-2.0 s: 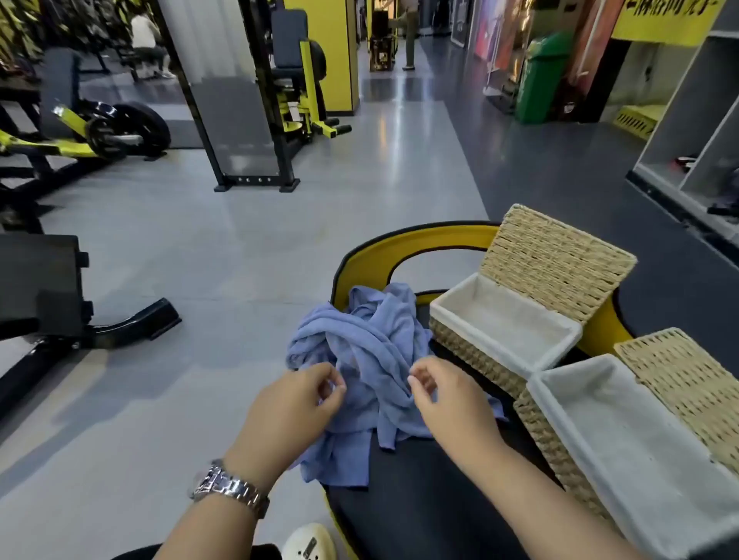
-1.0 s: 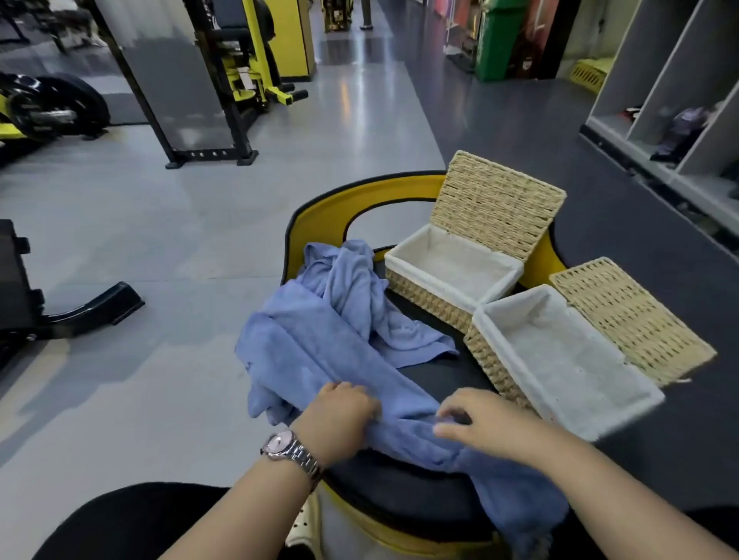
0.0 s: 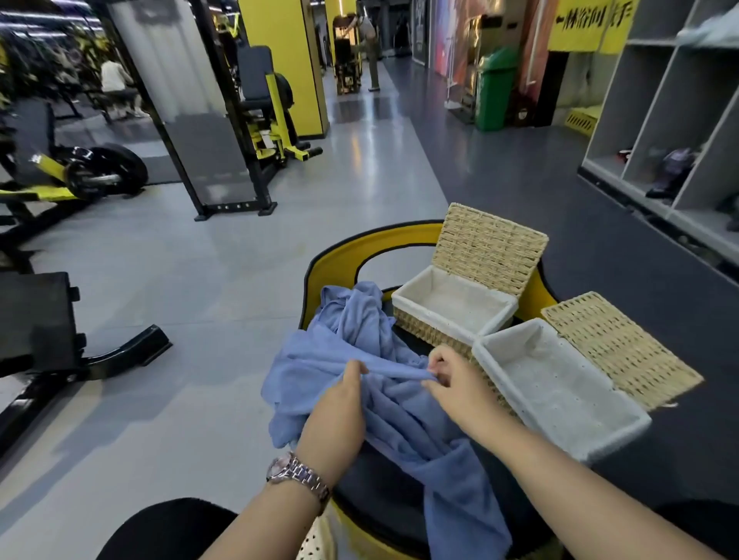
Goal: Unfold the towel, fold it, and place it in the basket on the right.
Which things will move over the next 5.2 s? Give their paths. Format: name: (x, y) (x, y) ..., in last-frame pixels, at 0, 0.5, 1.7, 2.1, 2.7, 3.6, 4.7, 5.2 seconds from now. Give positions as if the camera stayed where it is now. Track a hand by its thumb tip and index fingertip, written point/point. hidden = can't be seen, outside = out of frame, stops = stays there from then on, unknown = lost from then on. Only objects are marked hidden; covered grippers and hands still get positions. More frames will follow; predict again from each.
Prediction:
blue towel: (404, 410) (434, 366) (439, 327) (443, 333) (463, 460) (406, 407) (407, 446) (442, 443)
left hand: (367, 401)/(372, 375) (309, 281)/(341, 279) (280, 193)/(295, 183) (281, 211)/(288, 216) (256, 341)/(250, 353) (323, 358)/(324, 356) (349, 430)/(337, 410) (412, 385)/(427, 397)
right hand: (426, 381)/(427, 376) (561, 272)/(550, 258) (642, 194)/(630, 154) (645, 177)/(624, 182) (712, 321)/(681, 319) (481, 339)/(471, 339) (453, 479)/(442, 474) (410, 414)/(419, 412)

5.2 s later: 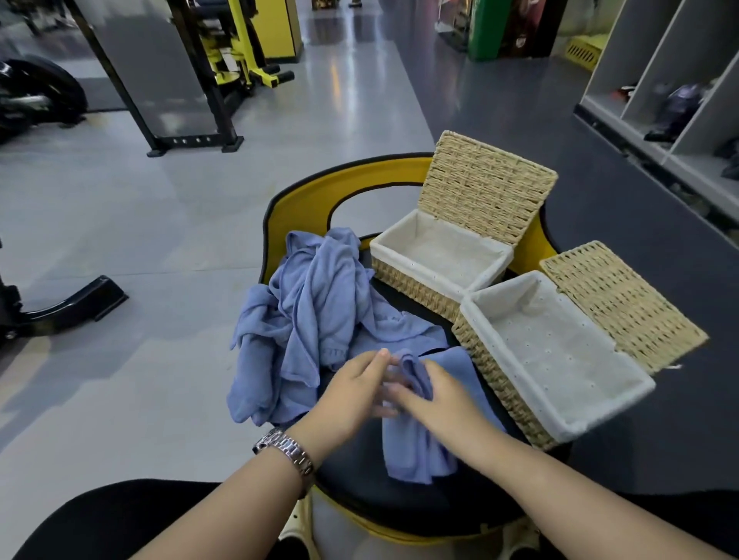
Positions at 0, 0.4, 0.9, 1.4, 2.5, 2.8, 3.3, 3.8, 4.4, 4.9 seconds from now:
blue towel: (425, 421) (435, 411) (408, 432) (405, 416) (411, 409) (412, 424) (523, 329) (524, 307) (509, 326) (508, 326)
left hand: (391, 352)/(408, 365) (437, 459)/(448, 441) (367, 404)/(372, 376) (364, 400)/(363, 385) (381, 436)/(386, 384) (380, 447)/(379, 412) (496, 351)/(497, 317) (505, 319)/(498, 291) (488, 315)/(489, 307) (483, 310)/(480, 309)
right hand: (387, 386)/(399, 383) (467, 403)/(441, 371) (431, 386)/(432, 362) (436, 391)/(437, 372) (444, 418)/(424, 378) (449, 426)/(424, 389) (574, 327)/(549, 311) (558, 296)/(546, 292) (551, 307)/(534, 307) (568, 325)/(553, 321)

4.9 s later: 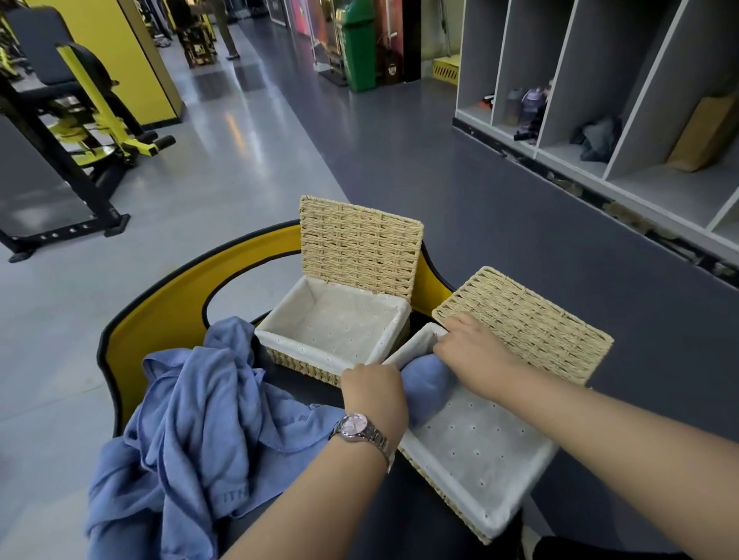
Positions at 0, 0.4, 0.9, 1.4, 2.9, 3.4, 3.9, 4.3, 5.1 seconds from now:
blue towel: (425, 387) (421, 388) (437, 376) stops
blue towel: (202, 421) (202, 421) (202, 421) (210, 430) (273, 457) (275, 454) (239, 461) (197, 557) (214, 470)
left hand: (389, 387)/(387, 384) (389, 390)/(384, 389) (181, 541)/(164, 549) (200, 471)/(193, 510) (150, 469)/(157, 447) (117, 474)/(125, 464) outside unknown
right hand: (480, 374)/(464, 375) (449, 362)/(428, 354) (233, 470)/(209, 459) (253, 536)/(239, 540) (348, 407)/(342, 401) (357, 392)/(347, 388) (398, 255)/(381, 232) (451, 383)/(377, 264) (447, 322)/(385, 132)

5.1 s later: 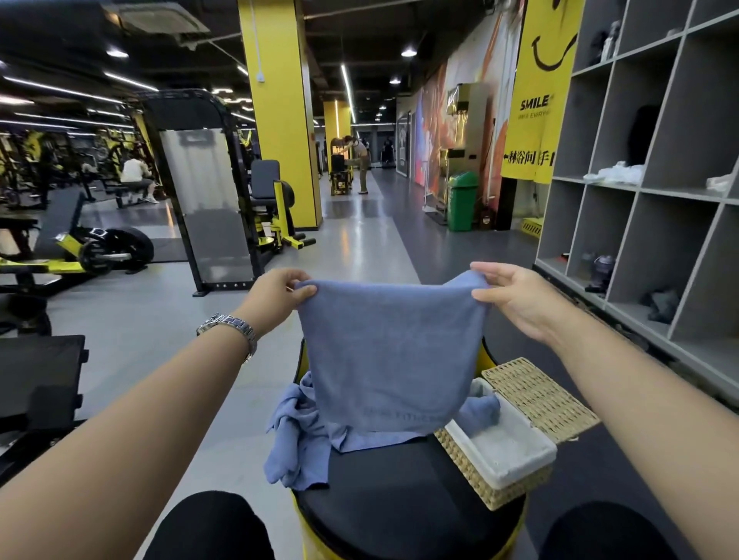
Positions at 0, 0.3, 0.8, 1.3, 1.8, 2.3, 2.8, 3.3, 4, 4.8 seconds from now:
blue towel: (393, 356) (393, 359) (394, 363) (394, 406) (383, 474) (377, 448) (378, 469) (374, 470) (380, 461) (409, 465)
left hand: (313, 287)/(311, 293) (314, 288)/(317, 285) (310, 305)/(307, 306) (290, 359)/(288, 363) (305, 402)/(298, 405) (311, 413)/(310, 412) (303, 507)/(314, 501) (307, 478)/(304, 480) (330, 460)/(324, 459) (407, 513)/(414, 496)
right hand: (473, 297)/(468, 268) (480, 292)/(473, 293) (479, 293)/(479, 296) (502, 348)/(501, 353) (450, 393)/(456, 399) (447, 402)/(438, 400) (463, 494)/(454, 491) (448, 498)/(438, 487) (407, 461)/(400, 463) (423, 457)/(418, 452)

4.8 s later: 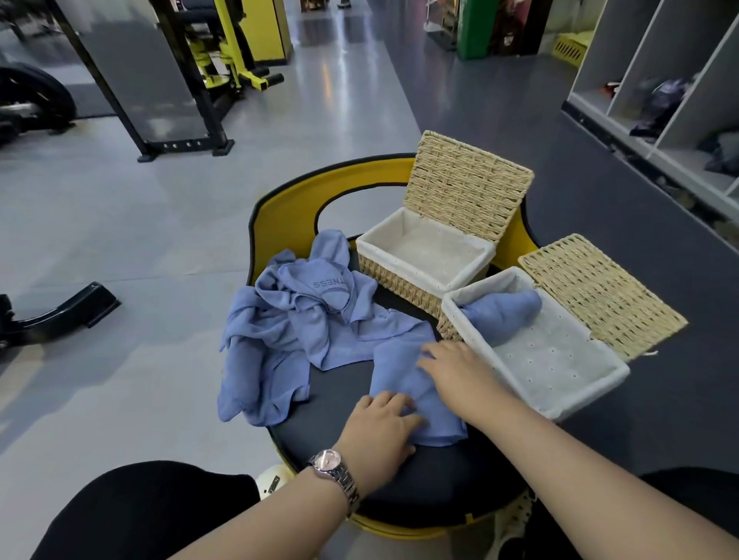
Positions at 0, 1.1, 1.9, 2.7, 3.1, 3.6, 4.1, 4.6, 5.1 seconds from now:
blue towel: (413, 390) (398, 405) (410, 430) (422, 402) (525, 339) (518, 345) (514, 352) (519, 349) (533, 343)
left hand: (412, 456)/(421, 431) (354, 396)/(357, 383) (391, 457)/(379, 418) (395, 420)/(397, 388) (514, 351)/(502, 320) (504, 349)/(495, 331) (501, 345)/(489, 337) (503, 331)/(489, 328) (294, 371)/(292, 364)
right hand: (432, 379)/(426, 370) (427, 396)/(430, 379) (438, 443)/(424, 384) (469, 399)/(450, 380) (566, 338)/(559, 330) (563, 325)/(550, 320) (563, 327)/(549, 328) (563, 326)/(543, 315) (364, 319)/(363, 321)

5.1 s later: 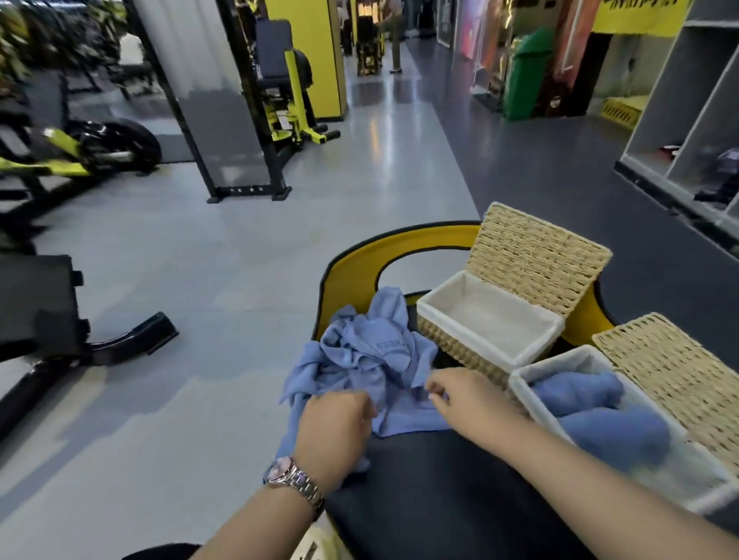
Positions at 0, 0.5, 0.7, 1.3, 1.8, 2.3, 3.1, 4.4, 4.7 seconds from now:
blue towel: (387, 364) (379, 364) (410, 384) (430, 444) (425, 449) (418, 443) (406, 449) (486, 384) (493, 399)
left hand: (360, 440)/(357, 432) (347, 383)/(348, 362) (354, 418)/(369, 370) (420, 415)/(408, 391) (427, 415)/(394, 435) (395, 424)/(378, 437) (385, 403)/(376, 421) (332, 290)/(345, 271) (323, 280)/(340, 218)
right hand: (433, 392)/(430, 393) (386, 359)/(382, 359) (436, 453)/(426, 458) (440, 409)/(443, 409) (426, 423)/(410, 429) (458, 394)/(471, 352) (415, 430)/(414, 429) (706, 336)/(713, 281) outside

